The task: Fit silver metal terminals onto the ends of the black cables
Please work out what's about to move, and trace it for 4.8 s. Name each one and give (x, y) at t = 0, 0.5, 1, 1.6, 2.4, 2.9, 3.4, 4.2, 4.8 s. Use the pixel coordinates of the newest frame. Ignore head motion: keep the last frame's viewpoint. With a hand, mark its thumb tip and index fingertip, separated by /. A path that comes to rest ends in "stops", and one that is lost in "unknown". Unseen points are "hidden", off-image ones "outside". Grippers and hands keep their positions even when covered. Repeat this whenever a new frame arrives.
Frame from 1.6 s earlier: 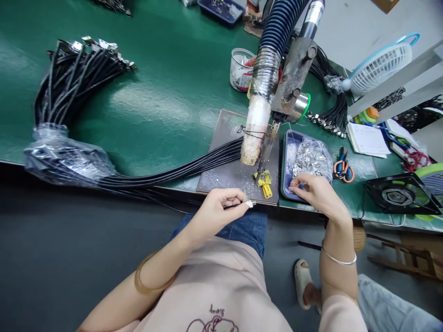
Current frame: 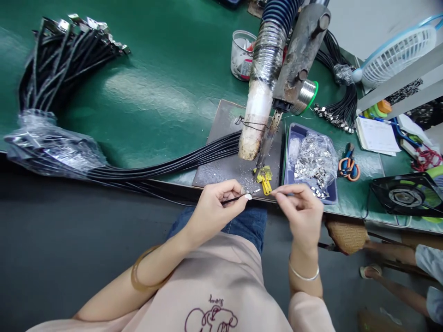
black cable: (231, 199) (233, 199) (233, 201) (232, 189) (231, 188) (232, 189) (185, 208) hidden hidden
silver metal terminal: (271, 193) (259, 191) (253, 194) (254, 184) (253, 183) (253, 186) (238, 220) hidden hidden
left hand: (248, 197)/(240, 204) (245, 197)/(237, 209) (248, 199)/(245, 205) (249, 188)/(248, 193) (248, 188)/(248, 193) (247, 192)/(247, 195) (236, 225)/(238, 225) (226, 167)/(229, 171) (229, 163)/(228, 169)
right hand: (279, 191)/(280, 191) (260, 195)/(260, 191) (262, 198)/(260, 196) (259, 193)/(258, 195) (258, 194)/(258, 197) (258, 198)/(257, 203) (329, 204)/(342, 199) (316, 184)/(317, 185) (313, 183)/(314, 183)

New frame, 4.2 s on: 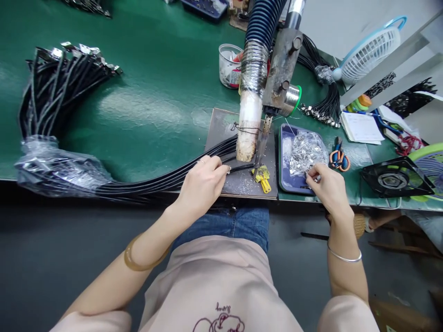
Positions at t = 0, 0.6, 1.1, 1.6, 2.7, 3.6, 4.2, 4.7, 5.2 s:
black cable: (239, 168) (233, 164) (221, 141) (201, 228) (233, 199) (228, 202) (233, 195) (234, 190) (233, 189)
silver metal terminal: hidden hidden (305, 175) (313, 173) (258, 189) (259, 184) (253, 186) (254, 182) (254, 181)
left hand: (225, 171)/(228, 174) (228, 167)/(227, 173) (214, 159)/(210, 159) (218, 240)/(217, 237) (250, 196)/(250, 201) (249, 196)/(249, 203) (251, 190)/(248, 197) (249, 186)/(248, 194) (248, 185)/(246, 195)
right hand: (310, 178)/(311, 179) (308, 177)/(309, 177) (309, 177)/(310, 179) (316, 174)/(317, 178) (263, 194)/(260, 194) (268, 194)/(264, 192) (261, 195)/(259, 195) (258, 193)/(256, 194) (258, 192)/(256, 196)

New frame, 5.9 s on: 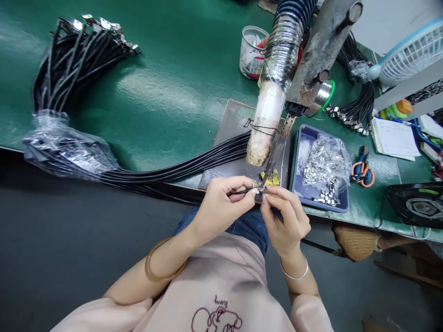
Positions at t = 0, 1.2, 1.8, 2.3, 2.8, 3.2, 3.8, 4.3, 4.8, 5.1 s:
black cable: (238, 192) (238, 193) (237, 192) (244, 201) (235, 219) (232, 216) (236, 203) (237, 205) (248, 208) (247, 209)
silver metal terminal: (262, 189) (261, 191) (260, 190) (258, 198) (256, 210) (252, 232) (259, 205) (265, 196) stops
silver metal terminal: hidden hidden hidden hidden hidden hidden (311, 182) (278, 201) (269, 195) (268, 195)
left hand: (254, 193)/(257, 198) (254, 195)/(255, 200) (254, 194)/(253, 200) (250, 201)/(252, 211) (251, 215)/(248, 221) (250, 234)/(245, 232) (261, 207)/(255, 213) (254, 201)/(249, 210) (252, 202)/(252, 215) (252, 203)/(252, 217)
right hand: (266, 198)/(263, 198) (265, 201)/(263, 204) (265, 200)/(262, 203) (264, 204)/(265, 207) (264, 213)/(265, 223) (302, 177)/(303, 179) (310, 185)/(312, 190) (285, 203)/(282, 202) (272, 197)/(265, 207) (270, 198)/(265, 208)

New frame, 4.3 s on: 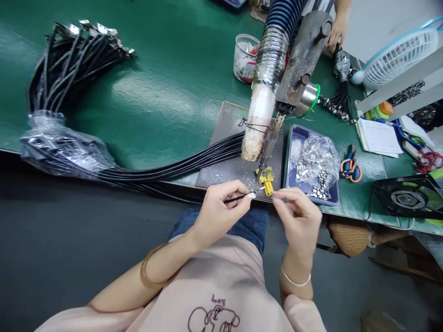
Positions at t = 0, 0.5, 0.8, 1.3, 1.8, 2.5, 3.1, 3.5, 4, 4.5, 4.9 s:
black cable: (234, 199) (244, 202) (244, 203) (243, 204) (233, 203) (235, 188) (233, 190) (237, 197) (190, 218) (239, 153) (238, 219)
silver metal terminal: (272, 195) (264, 190) (263, 190) (259, 195) (261, 193) (257, 184) (255, 188) (255, 193) hidden hidden hidden
silver metal terminal: hidden hidden hidden hidden hidden hidden hidden hidden hidden (317, 183) (317, 198)
left hand: (250, 196)/(245, 204) (248, 196)/(248, 208) (248, 197)/(248, 210) (248, 199)/(250, 211) (251, 198)/(247, 208) (252, 187)/(251, 194) (248, 189)/(250, 196) (250, 197)/(245, 205) (248, 242)/(234, 250) (230, 158)/(233, 160) (244, 216)/(248, 226)
right hand: (279, 196)/(276, 196) (267, 191)/(260, 201) (265, 192)/(260, 202) (261, 197)/(261, 208) (279, 196)/(279, 193) (261, 196)/(259, 197) (258, 198)/(257, 200) (261, 201)/(260, 203) (325, 191)/(331, 191) (317, 187)/(321, 189) (319, 196)/(325, 200)

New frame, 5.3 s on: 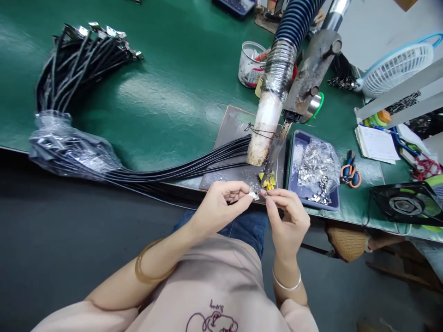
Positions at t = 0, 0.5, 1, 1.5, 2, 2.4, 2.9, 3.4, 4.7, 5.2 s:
black cable: (234, 201) (240, 203) (235, 209) (237, 207) (237, 203) (238, 204) (239, 204) (237, 198) (239, 192) (239, 189)
silver metal terminal: (263, 193) (262, 198) (266, 194) (280, 186) (261, 198) (259, 199) (264, 200) (260, 193) (261, 187) (260, 188)
left hand: (255, 196)/(253, 206) (257, 202)/(259, 207) (258, 207)/(254, 216) (256, 203)/(251, 209) (256, 203)/(251, 210) (255, 208)/(253, 213) (255, 202)/(249, 210) (256, 196)/(256, 202) (255, 192)/(252, 198) (254, 191)/(253, 196)
right hand: (269, 201)/(266, 201) (266, 202)/(262, 202) (270, 205)/(267, 201) (280, 200)/(276, 196) (271, 206)/(270, 207) (263, 206)/(262, 205) (268, 208)/(267, 207) (264, 203)/(265, 205) (264, 200)/(264, 201) (264, 198)/(263, 201)

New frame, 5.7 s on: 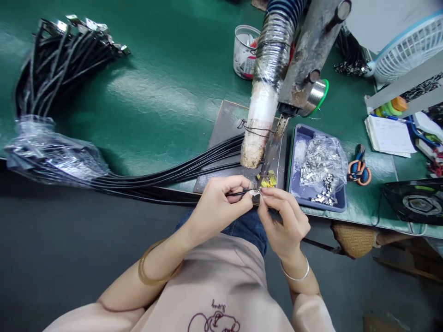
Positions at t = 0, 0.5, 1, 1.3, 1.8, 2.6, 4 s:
black cable: (235, 194) (235, 193) (235, 193) (235, 195) (234, 195) (237, 204) (230, 207)
silver metal terminal: (258, 192) (258, 191) (258, 191) (258, 191) (258, 191) (261, 197) (250, 203)
left hand: (249, 196)/(250, 201) (249, 194)/(250, 201) (249, 195)/(251, 201) (249, 197)/(249, 204) (248, 196)/(255, 199) (247, 204)/(247, 212) (250, 203)/(243, 213)
right hand: (263, 201)/(260, 203) (263, 200)/(261, 204) (263, 202)/(261, 209) (263, 202)/(261, 206) (264, 199)/(259, 199) (266, 206)/(267, 205) (307, 198)/(308, 199)

